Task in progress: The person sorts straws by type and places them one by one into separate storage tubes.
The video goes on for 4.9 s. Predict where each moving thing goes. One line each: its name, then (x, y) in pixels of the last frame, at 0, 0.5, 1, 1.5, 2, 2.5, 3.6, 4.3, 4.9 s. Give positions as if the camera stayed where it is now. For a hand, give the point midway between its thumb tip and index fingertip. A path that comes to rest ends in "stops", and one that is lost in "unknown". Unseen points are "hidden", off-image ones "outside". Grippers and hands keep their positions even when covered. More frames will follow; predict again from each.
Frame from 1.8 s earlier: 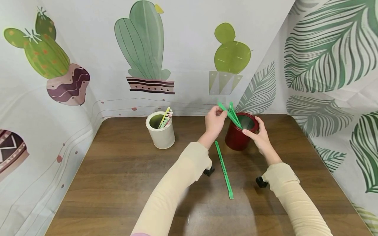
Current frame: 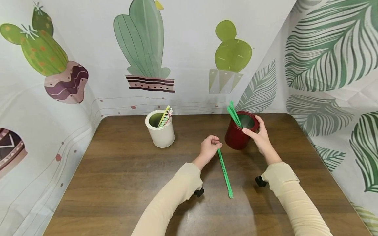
green wrapped straw: (224, 168) (224, 168) (224, 168) (224, 168) (221, 168) (218, 168) (219, 150) (220, 123) (220, 107)
left hand: (221, 142) (222, 148) (222, 154) (222, 155) (220, 154) (220, 157) (217, 137) (214, 111) (214, 98)

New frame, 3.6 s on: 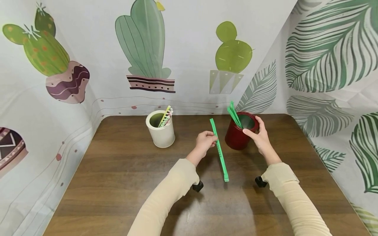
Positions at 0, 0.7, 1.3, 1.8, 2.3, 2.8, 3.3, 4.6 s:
green wrapped straw: (220, 150) (220, 123) (221, 107) (221, 104) (227, 109) (233, 113) hidden hidden
left hand: (217, 137) (214, 111) (215, 99) (217, 98) (223, 104) (231, 109) (234, 118) (202, 135)

